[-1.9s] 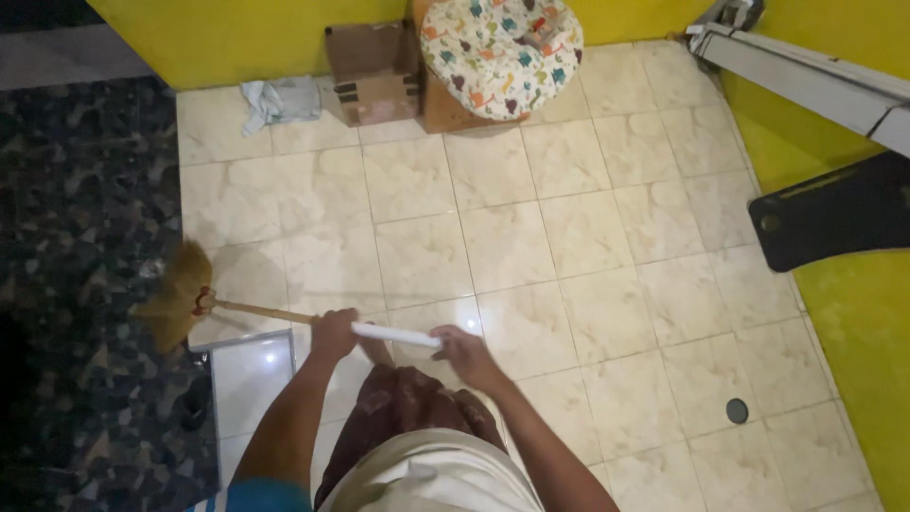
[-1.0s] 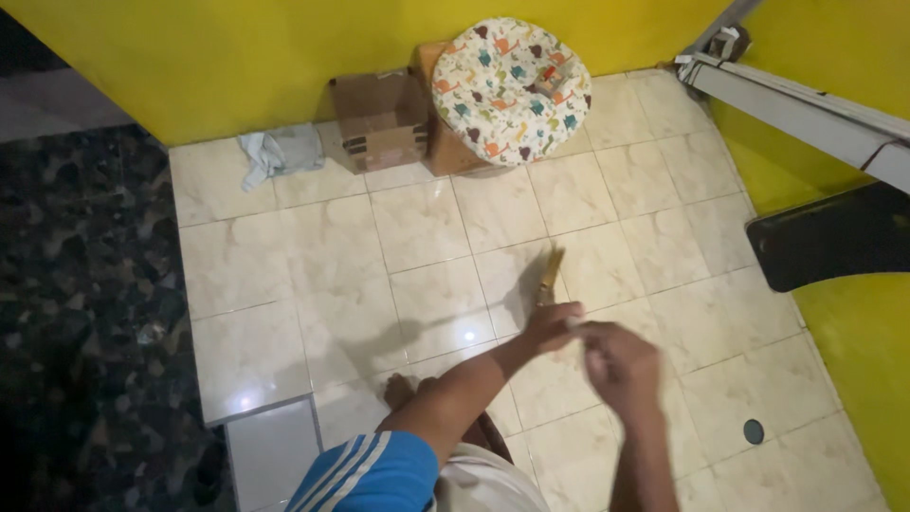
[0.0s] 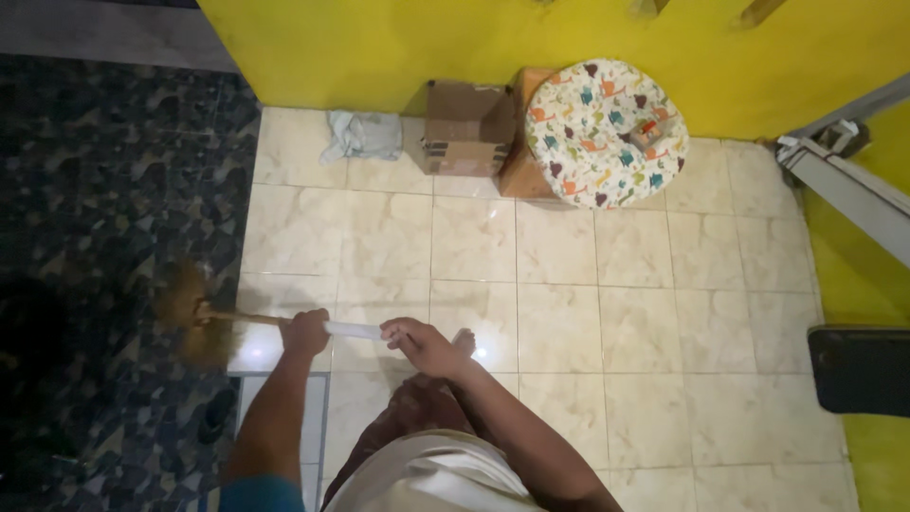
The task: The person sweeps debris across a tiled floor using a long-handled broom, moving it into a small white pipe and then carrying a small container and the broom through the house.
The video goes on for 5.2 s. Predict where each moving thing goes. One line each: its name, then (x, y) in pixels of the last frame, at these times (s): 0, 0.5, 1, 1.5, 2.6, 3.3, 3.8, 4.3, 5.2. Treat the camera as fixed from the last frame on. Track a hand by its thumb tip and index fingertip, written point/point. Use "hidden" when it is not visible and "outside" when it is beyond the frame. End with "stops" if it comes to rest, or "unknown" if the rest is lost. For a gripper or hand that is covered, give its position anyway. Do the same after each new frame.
broom with white pipe handle: (276, 321) (432, 267) (658, 228) (535, 209) (375, 128) (275, 119) (166, 60) outside outside
left hand: (328, 326)/(328, 321) (496, 274)/(490, 263) (702, 257)/(689, 254) (542, 227)/(543, 226) (437, 150)/(443, 144) (324, 146)/(330, 127) (242, 98)/(241, 91) outside (209, 12)/(204, 7)
right hand: (395, 337)/(385, 334) (608, 241)/(597, 235) (860, 213)/(861, 217) (616, 218)/(609, 210) (477, 9)/(471, 4) (322, 78)/(310, 71) (260, 6)/(253, 3) outside outside

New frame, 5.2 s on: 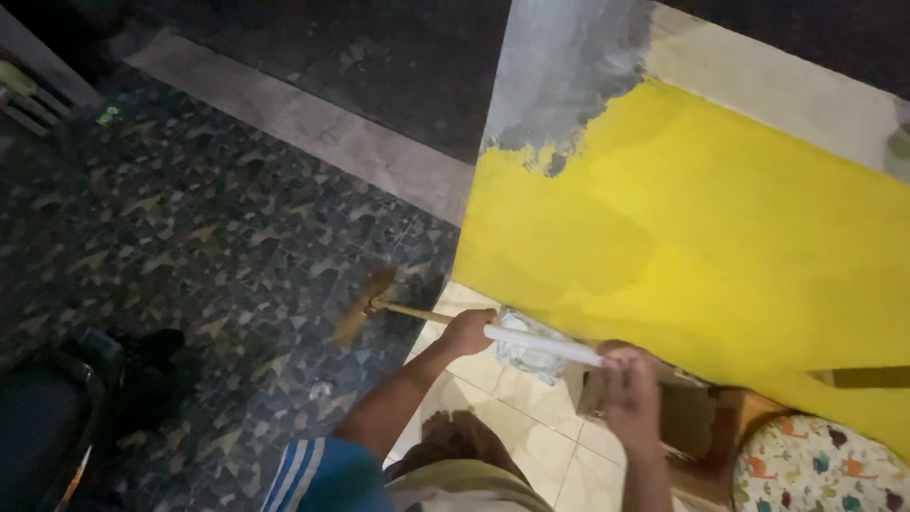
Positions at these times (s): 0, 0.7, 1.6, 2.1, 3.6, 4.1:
broom with white pipe handle: (446, 320) (570, 468) outside outside (473, 480) (370, 296)
left hand: (495, 332)/(493, 326) (601, 486)/(591, 485) outside outside/(794, 511) (476, 448)/(480, 455) (371, 270)/(371, 270)
right hand: (607, 360)/(605, 359) outside outside outside (611, 383)/(603, 364) (481, 205)/(474, 188)

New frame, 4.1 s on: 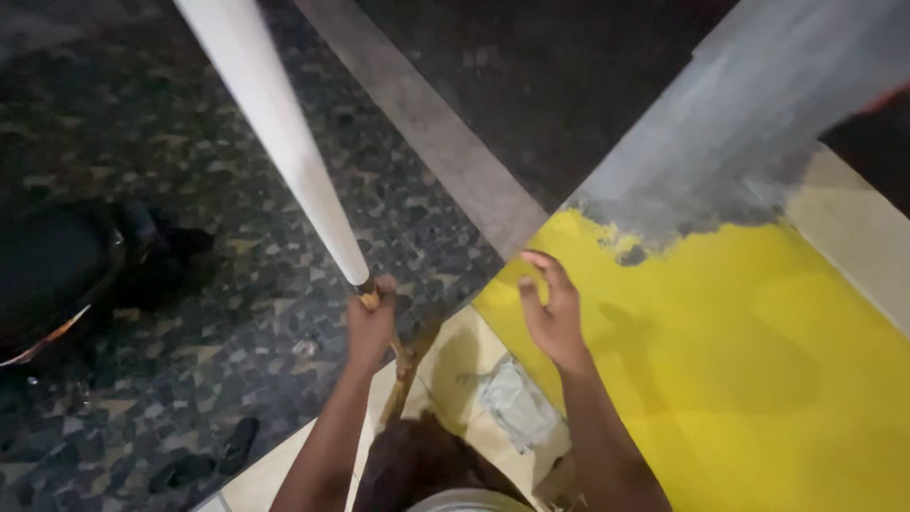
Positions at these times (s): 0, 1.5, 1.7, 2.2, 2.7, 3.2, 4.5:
broom with white pipe handle: (375, 309) (436, 214) (438, 204) (408, 196) (410, 321) (464, 486) outside
left hand: (388, 284)/(389, 283) (439, 214)/(443, 210) (441, 207)/(445, 203) (416, 181)/(417, 185) (413, 294)/(414, 304) (481, 459)/(476, 469) outside
right hand: (527, 277)/(528, 256) (503, 138)/(511, 140) (499, 145)/(510, 145) (462, 190)/(464, 187) (527, 283)/(516, 276) (646, 493)/(630, 482) outside

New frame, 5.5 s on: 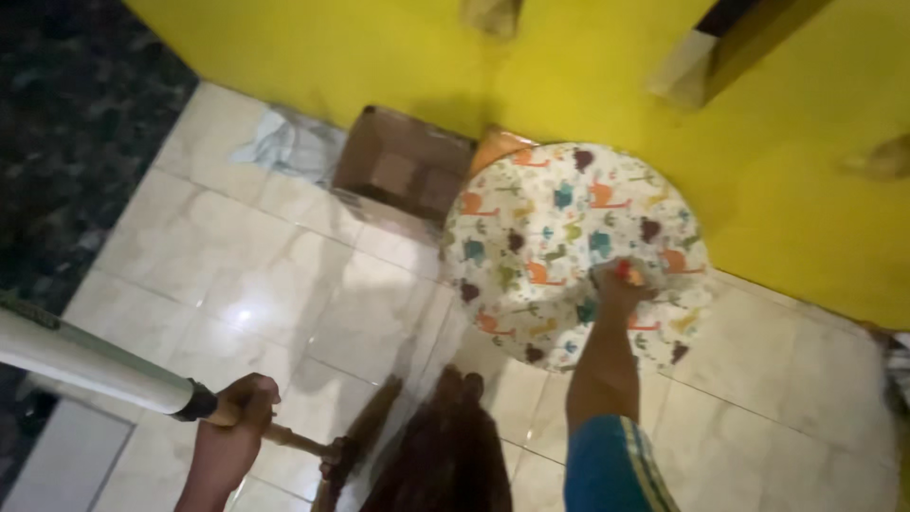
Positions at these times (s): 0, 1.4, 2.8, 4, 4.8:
broom with white pipe handle: (242, 420) (276, 417) outside hidden hidden
left hand: (268, 400)/(276, 406) (297, 389)/(301, 401) outside unknown
right hand: (618, 253)/(661, 276) (577, 279)/(634, 257) unknown

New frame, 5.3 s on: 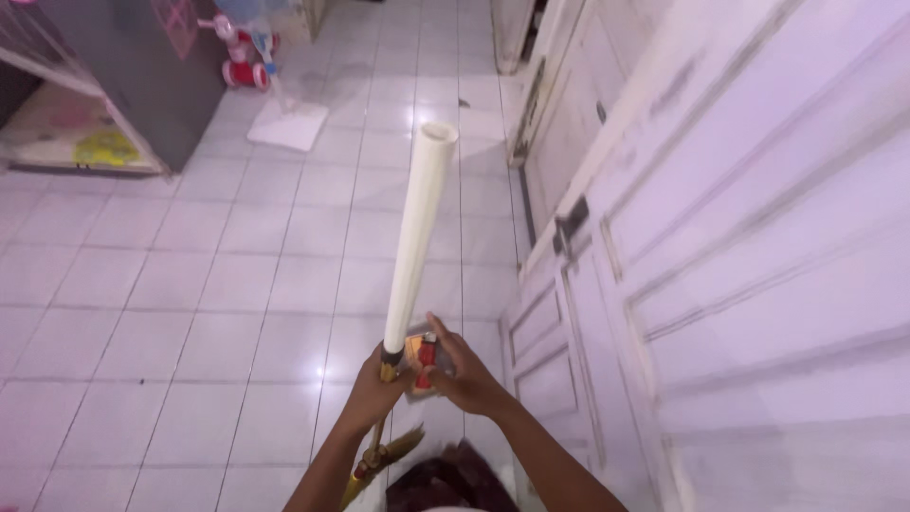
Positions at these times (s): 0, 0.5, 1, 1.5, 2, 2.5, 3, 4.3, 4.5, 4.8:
broom with white pipe handle: (387, 377) (377, 183) (398, 57) outside outside outside outside outside stops
small clear container with orange label and red lighter: (422, 363) (402, 141) (424, 22) outside outside outside outside outside outside outside
left hand: (415, 366)/(408, 336) (399, 168)/(399, 172) (415, 50)/(416, 52) outside outside outside outside outside stops
right hand: (429, 367)/(436, 309) (400, 152)/(404, 122) (421, 56)/(418, 25) outside outside outside outside outside outside outside

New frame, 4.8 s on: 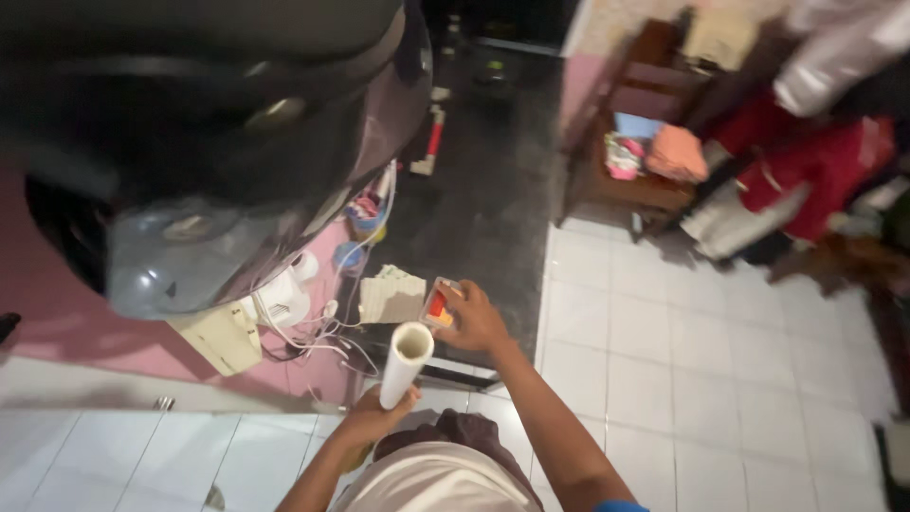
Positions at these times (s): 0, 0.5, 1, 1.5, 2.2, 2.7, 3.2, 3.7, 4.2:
broom with white pipe handle: (387, 407) (409, 418) (417, 470) (419, 472) outside outside outside outside outside
small clear container with orange label and red lighter: (441, 306) (427, 260) (398, 241) (401, 238) (403, 239) (403, 239) hidden hidden hidden
left hand: (415, 398)/(417, 397) (423, 389)/(427, 393) (425, 433)/(430, 435) (426, 440)/(432, 442) (359, 499)/(362, 486) outside outside outside outside
right hand: (434, 335)/(438, 286) (419, 282)/(418, 243) (394, 263)/(394, 224) (396, 268)/(400, 225) (379, 378)/(373, 359) outside outside outside (48, 308)/(81, 315)

